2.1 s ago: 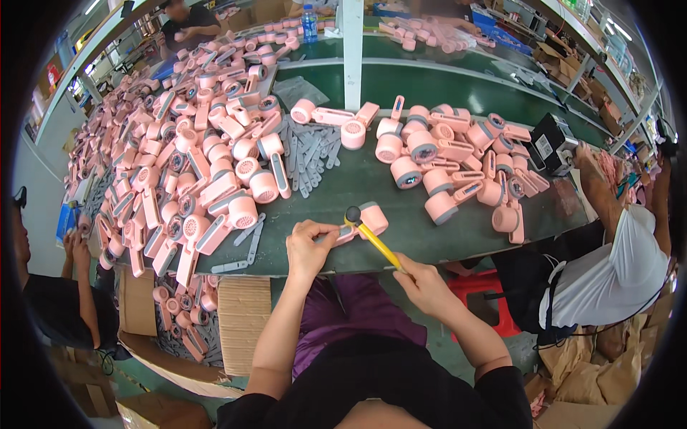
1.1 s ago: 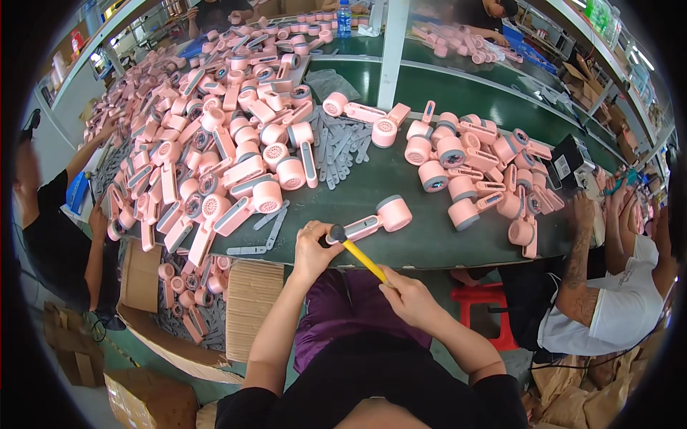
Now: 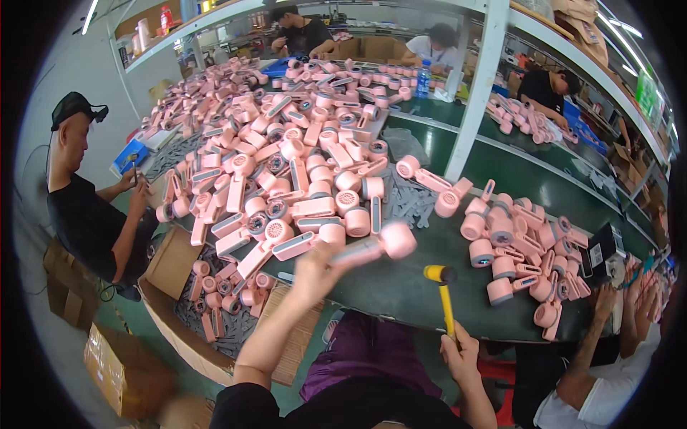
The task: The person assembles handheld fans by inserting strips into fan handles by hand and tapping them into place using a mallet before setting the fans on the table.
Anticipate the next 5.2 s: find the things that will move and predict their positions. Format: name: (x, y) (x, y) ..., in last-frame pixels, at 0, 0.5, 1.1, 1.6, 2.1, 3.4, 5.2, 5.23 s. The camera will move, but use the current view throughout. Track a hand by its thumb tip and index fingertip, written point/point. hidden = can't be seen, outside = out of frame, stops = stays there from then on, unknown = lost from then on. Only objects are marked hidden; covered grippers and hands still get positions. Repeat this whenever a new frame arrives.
yellow-handled mallet: (445, 304) (446, 310) (509, 349) (537, 328) (520, 299) (449, 315) (460, 307) (461, 307)
pink handheld fan: (511, 287) (511, 287) (500, 279) (451, 292) (420, 289) (435, 278) (448, 288) (448, 288)
pink handheld fan: (515, 267) (515, 267) (498, 261) (469, 283) (434, 261) stops
gray plastic strip: hidden hidden hidden hidden hidden (385, 251) (431, 290) (431, 290)
left hand: (343, 260)/(337, 247) (298, 158)/(300, 149) (511, 287)/(514, 259) (464, 306)/(481, 292) (371, 282)/(396, 290) (385, 258)/(391, 252) (437, 292)/(435, 287) (437, 292)/(435, 287)
right hand: (443, 338)/(445, 319) (439, 343)/(445, 325) (487, 373)/(496, 358) (521, 343)/(526, 331) (506, 324)/(511, 310) (448, 347)/(447, 334) (465, 343)/(471, 325) (467, 341)/(472, 323)

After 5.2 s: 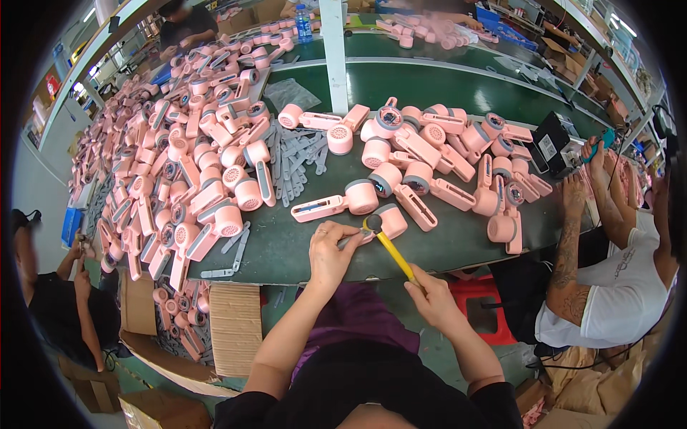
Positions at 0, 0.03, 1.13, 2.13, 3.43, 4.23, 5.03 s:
yellow-handled mallet: (391, 248) (391, 246) (398, 249) (379, 260) (357, 267) (404, 241) (404, 260)
pink handheld fan: (370, 231) (370, 230) (372, 230) (369, 233) (376, 225) (213, 170) hidden
gray plastic strip: (352, 238) (352, 238) (358, 236) (341, 245) (357, 234) (202, 188) hidden
left hand: (359, 238)/(356, 233) (360, 238)/(356, 233) (355, 240)/(356, 231) (347, 251)/(338, 242) (349, 251)/(344, 239) (197, 212)/(191, 187) (331, 230)/(325, 210)
right hand: (411, 285)/(411, 263) (412, 283)/(412, 261) (413, 287)/(415, 264) (399, 296)/(399, 271) (384, 302)/(383, 279) (406, 281)/(402, 261) (406, 296)/(403, 277)

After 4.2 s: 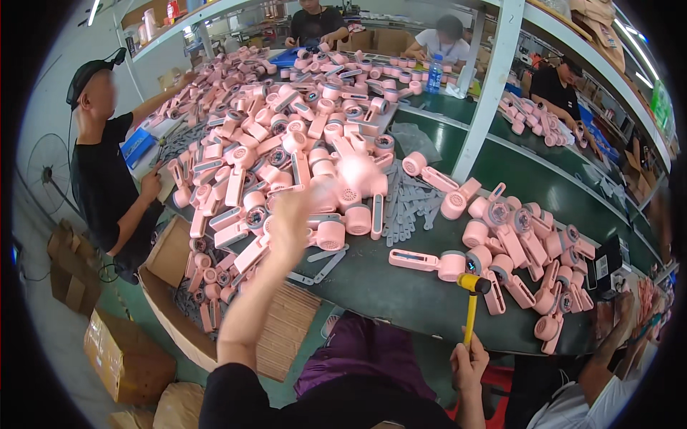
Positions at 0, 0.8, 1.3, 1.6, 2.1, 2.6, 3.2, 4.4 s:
yellow-handled mallet: (471, 312) (462, 328) (452, 325) (455, 326) (461, 329) (462, 329) (445, 291) (428, 301)
gray plastic strip: (328, 267) (328, 267) (337, 259) (394, 258) (410, 261) (414, 266) (410, 269) (406, 277)
left hand: (303, 212)/(310, 187) (416, 280)/(419, 262) (336, 262)/(334, 257) (383, 262)/(382, 260) (400, 266)/(408, 252) (416, 269)/(418, 256) (414, 273)/(417, 262) (404, 285)/(400, 272)
right hand: (459, 346)/(462, 328) (450, 359)/(454, 342) (445, 356)/(448, 338) (447, 359)/(449, 341) (450, 362)/(456, 345) (450, 363)/(457, 346) (452, 324)/(460, 303) (432, 338)/(439, 314)

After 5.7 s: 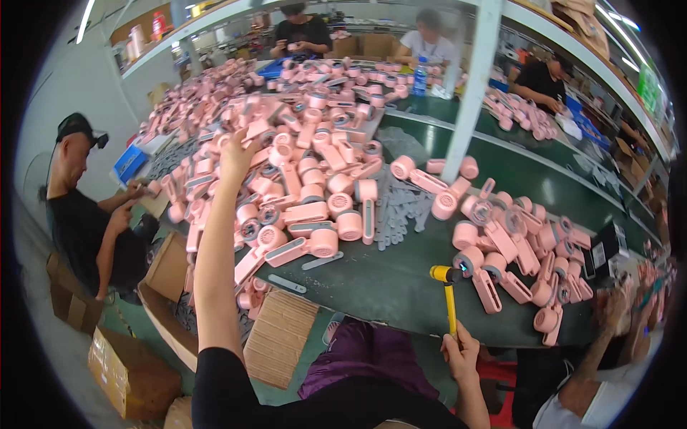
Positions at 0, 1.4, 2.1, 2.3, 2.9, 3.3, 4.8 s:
yellow-handled mallet: (450, 304) (480, 323) (478, 329) (474, 331) (442, 327) (441, 315) (404, 319)
pink handheld fan: (479, 279) (479, 279) (479, 279) (421, 294) stops
gray plastic strip: hidden (388, 221) (413, 268) (404, 291) stops
left hand: (257, 140)/(245, 126) (387, 231)/(396, 228) (406, 272)/(414, 267) (400, 297)/(410, 286) (402, 300)/(412, 290) (405, 300)/(405, 295) (392, 304)/(390, 291)
right hand: (447, 336)/(449, 316) (465, 354)/(471, 336) (464, 360)/(469, 341) (461, 363)/(467, 344) (442, 361)/(450, 342) (446, 351)/(453, 330) (415, 355)/(420, 334)

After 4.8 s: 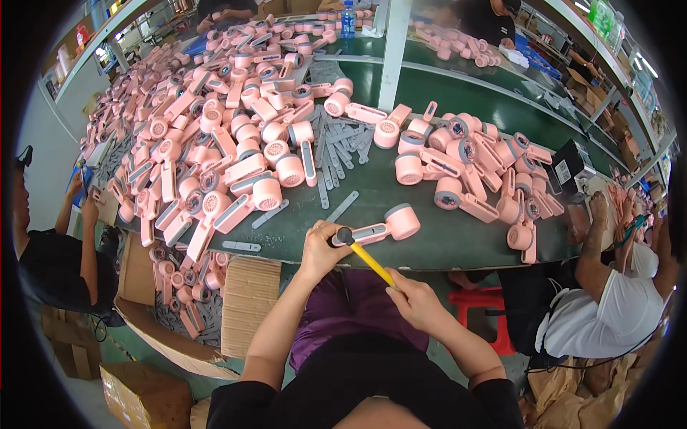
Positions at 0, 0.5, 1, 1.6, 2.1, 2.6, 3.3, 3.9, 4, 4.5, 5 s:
yellow-handled mallet: (368, 260) (363, 265) (400, 255) (421, 245) (497, 260) (546, 238) (523, 228) (492, 222) (478, 220) (494, 223) (432, 223)
pink handheld fan: (465, 202) (465, 202) (465, 202) (465, 202) (457, 204) (410, 212) (383, 198) stops
pink handheld fan: (508, 198) (508, 198) (508, 198) (508, 198) (508, 198) (508, 198) (484, 197) (390, 235) (374, 232) (333, 217) (333, 217)
pink handheld fan: (524, 239) (524, 239) (524, 239) (524, 239) (524, 239) (524, 239) (503, 231) (473, 241) (468, 242) (475, 234) (421, 237)
left hand: (354, 247)/(349, 234) (358, 250)/(352, 235) (350, 246)/(346, 232) (213, 116)/(211, 112) (475, 220)/(489, 200) (408, 238)/(424, 233) (479, 225)/(480, 205) (359, 233)/(365, 221) (341, 225)/(344, 210) (459, 248)/(456, 229) (382, 237)/(382, 230)
right hand: (390, 296)/(389, 272) (386, 297)/(384, 274) (411, 289)/(410, 268) (421, 281)/(424, 261) (483, 284)/(487, 270) (533, 252)/(534, 251) (504, 243)/(506, 244) (479, 250)/(480, 245) (470, 251)/(470, 244) (478, 249)/(479, 239) (423, 253)/(428, 234)

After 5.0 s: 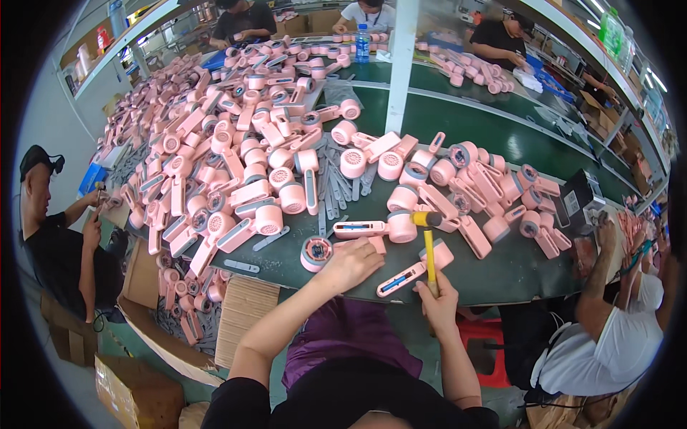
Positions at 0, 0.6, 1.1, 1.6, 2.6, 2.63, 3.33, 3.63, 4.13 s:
yellow-handled mallet: (429, 255) (414, 258) (411, 259) (452, 287) (429, 282) (429, 281) (439, 278) (433, 278) (436, 291)
gray plastic strip: hidden (323, 214) (387, 249) (395, 263) (394, 261) (394, 261) (392, 261) (393, 263) (386, 267)
left hand: (377, 267)/(379, 260) (316, 231)/(321, 226) (377, 252)/(382, 243) (396, 264)/(401, 256) (395, 265)/(399, 254) (396, 265)/(399, 254) (396, 265)/(395, 257) (395, 265)/(395, 259) (381, 280)/(375, 266)
right hand: (419, 285)/(425, 266) (401, 291)/(404, 276) (396, 292)/(399, 276) (437, 321)/(440, 305) (437, 318)/(441, 301) (436, 318)/(441, 301) (443, 314)/(449, 294) (444, 312)/(447, 293) (438, 328)/(443, 305)

